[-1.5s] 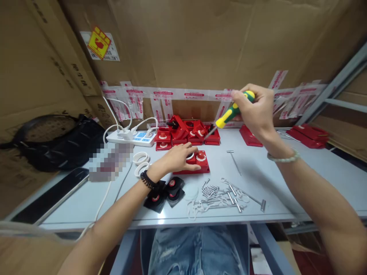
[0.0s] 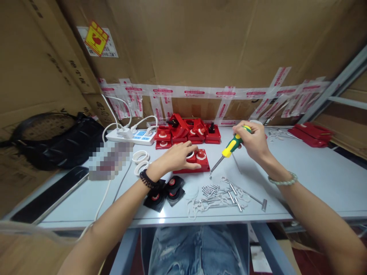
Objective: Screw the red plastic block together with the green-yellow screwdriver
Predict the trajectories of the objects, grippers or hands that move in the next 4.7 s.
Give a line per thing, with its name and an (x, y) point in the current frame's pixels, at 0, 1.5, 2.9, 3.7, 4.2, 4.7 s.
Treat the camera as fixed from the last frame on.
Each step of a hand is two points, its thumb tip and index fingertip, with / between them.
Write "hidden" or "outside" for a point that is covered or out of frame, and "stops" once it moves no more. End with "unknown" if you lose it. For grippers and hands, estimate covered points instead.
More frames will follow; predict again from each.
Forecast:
green-yellow screwdriver: (231, 148) (208, 140) (206, 141) (211, 140) (211, 141) (207, 140)
right hand: (233, 129)/(235, 136) (201, 125)/(204, 126) (201, 124)/(193, 119) (207, 121)/(209, 121) (210, 131)/(206, 115) (205, 131)/(195, 117)

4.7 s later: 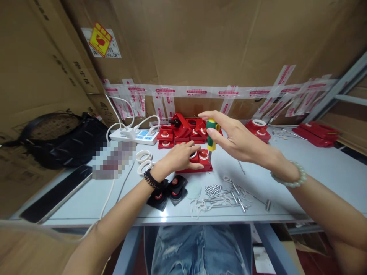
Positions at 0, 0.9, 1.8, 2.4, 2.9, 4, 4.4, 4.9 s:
right hand: (209, 130)/(199, 116) (215, 123)/(208, 118) (207, 125)/(204, 121) (216, 133)/(205, 122) (209, 130)/(200, 123) (204, 127)/(214, 127) (211, 134)/(205, 124) (207, 146)/(218, 131)

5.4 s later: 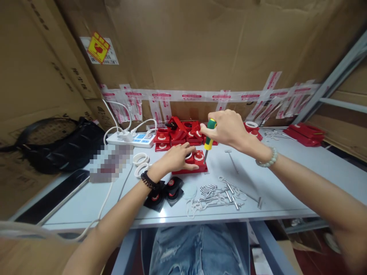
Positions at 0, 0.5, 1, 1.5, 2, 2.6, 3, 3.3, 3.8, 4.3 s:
green-yellow screwdriver: (209, 140) (249, 129) (214, 152) (216, 150) (224, 145) (240, 147) (262, 164) (260, 173) (268, 173) (260, 173)
red plastic block with white rings: (191, 162) (191, 162) (191, 159) (194, 152) (194, 136) (194, 142) (194, 144) stops
left hand: (198, 167)/(195, 154) (198, 167)/(198, 145) (188, 169)/(189, 145) (190, 157)/(191, 138) (192, 148)/(178, 119) (193, 152)/(185, 132) (193, 156)/(187, 137) stops
right hand: (203, 127)/(214, 131) (243, 112)/(254, 120) (204, 163)/(202, 146) (206, 162)/(200, 143) (207, 152)/(205, 131) (233, 135)/(232, 132) (263, 150)/(266, 158) (259, 160)/(261, 167) (268, 156)/(268, 166) (260, 159)/(262, 167)

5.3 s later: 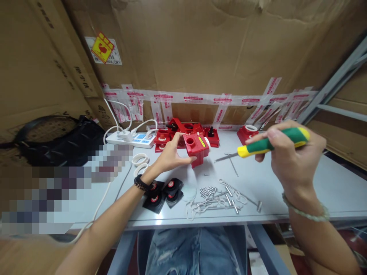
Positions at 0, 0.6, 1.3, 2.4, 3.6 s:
green-yellow screwdriver: (263, 146) (228, 116) hidden (225, 122) (224, 119)
left hand: (195, 158)/(190, 140) (196, 163)/(196, 138) (198, 164)/(197, 140) stops
right hand: (265, 130)/(266, 139) (228, 96)/(231, 106) unknown

